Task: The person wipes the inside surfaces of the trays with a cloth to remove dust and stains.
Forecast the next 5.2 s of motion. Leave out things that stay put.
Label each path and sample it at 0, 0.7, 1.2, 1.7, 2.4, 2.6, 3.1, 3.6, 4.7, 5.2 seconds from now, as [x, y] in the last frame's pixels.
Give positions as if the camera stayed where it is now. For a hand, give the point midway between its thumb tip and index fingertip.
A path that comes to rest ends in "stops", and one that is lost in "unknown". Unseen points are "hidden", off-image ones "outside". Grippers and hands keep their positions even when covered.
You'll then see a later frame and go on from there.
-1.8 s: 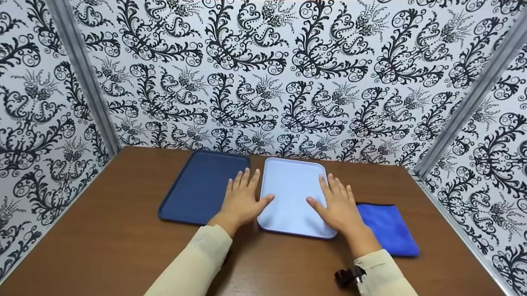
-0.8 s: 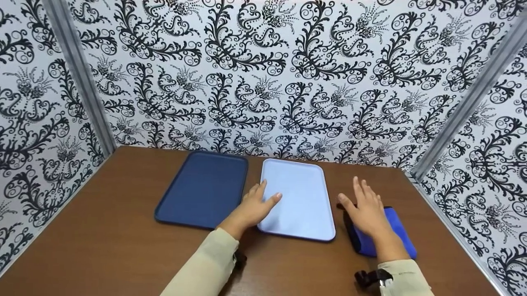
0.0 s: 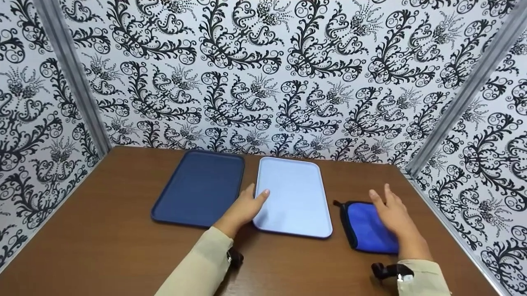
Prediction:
blue cloth with black trim: [371, 227] [377, 228] [376, 228] [375, 227] [371, 221] [367, 217] [361, 209] [367, 200] [359, 190] [352, 190]
left hand: [261, 189] [260, 207] [258, 214] [253, 216] [250, 214] [250, 213] [260, 210] [262, 207] stops
right hand: [381, 190] [398, 216] [391, 229] [390, 226] [383, 213] [380, 207] [375, 201] [380, 192] [367, 183] [357, 183]

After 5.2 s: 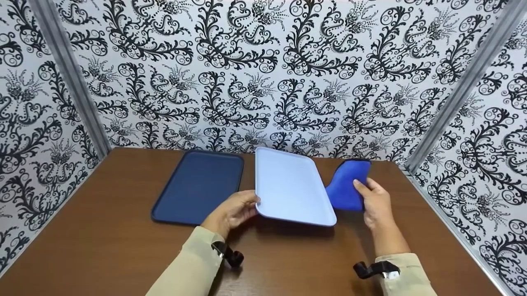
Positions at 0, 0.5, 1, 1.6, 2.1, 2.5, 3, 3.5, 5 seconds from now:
blue cloth with black trim: [349, 186] [338, 183] [326, 188] [318, 191] [315, 192] [313, 192] [312, 191] [304, 191] [281, 189]
right hand: [355, 180] [343, 182] [331, 188] [325, 193] [321, 197] [317, 198] [313, 198] [304, 197] [280, 198]

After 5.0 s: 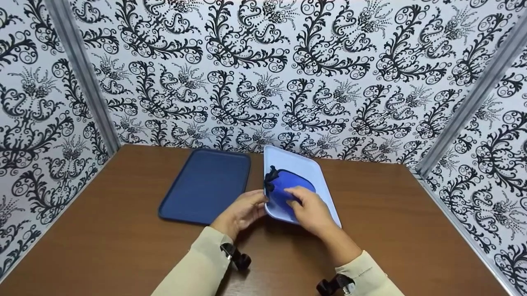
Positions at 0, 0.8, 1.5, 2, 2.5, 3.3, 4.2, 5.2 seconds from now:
blue cloth with black trim: [288, 190] [288, 191] [292, 194] [300, 195] [304, 194] [308, 191] [309, 191] [305, 191]
right hand: [287, 199] [289, 207] [297, 213] [305, 214] [312, 212] [319, 205] [326, 207] [317, 210]

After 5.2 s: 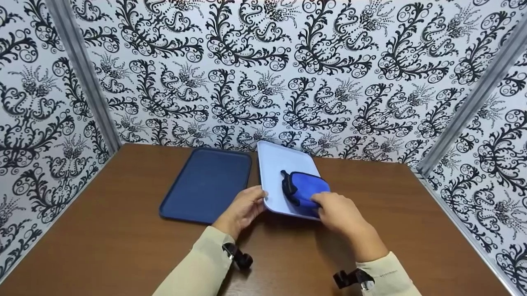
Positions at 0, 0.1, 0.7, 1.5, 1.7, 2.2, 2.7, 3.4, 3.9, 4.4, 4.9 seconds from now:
blue cloth with black trim: [306, 190] [306, 189] [300, 186] [291, 180] [289, 178] [289, 176] [287, 170] [285, 163] [285, 159] [286, 156] [287, 155]
right hand: [319, 210] [317, 209] [306, 204] [295, 199] [292, 197] [289, 193] [286, 187] [286, 181] [284, 175] [285, 170] [287, 169]

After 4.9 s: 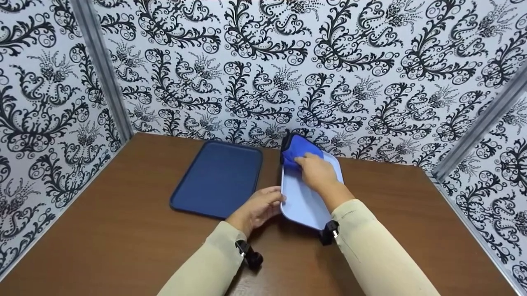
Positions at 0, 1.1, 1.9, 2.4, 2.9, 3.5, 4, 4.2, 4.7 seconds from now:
blue cloth with black trim: [301, 152] [316, 158] [323, 162] [322, 162] [322, 162] [318, 161] [314, 159] [312, 159] [306, 157]
right hand: [299, 166] [318, 174] [328, 176] [327, 177] [325, 176] [321, 173] [316, 171] [313, 170] [305, 169]

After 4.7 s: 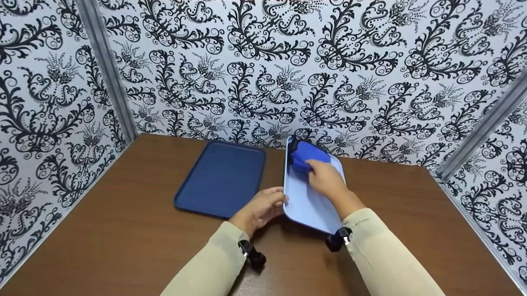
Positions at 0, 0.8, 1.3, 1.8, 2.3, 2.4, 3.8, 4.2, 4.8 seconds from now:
blue cloth with black trim: [309, 157] [305, 161] [307, 164] [314, 165] [319, 167] [321, 167] [316, 163] [309, 161] [304, 163]
right hand: [309, 169] [311, 176] [316, 178] [324, 179] [329, 179] [331, 180] [319, 176] [312, 175] [309, 178]

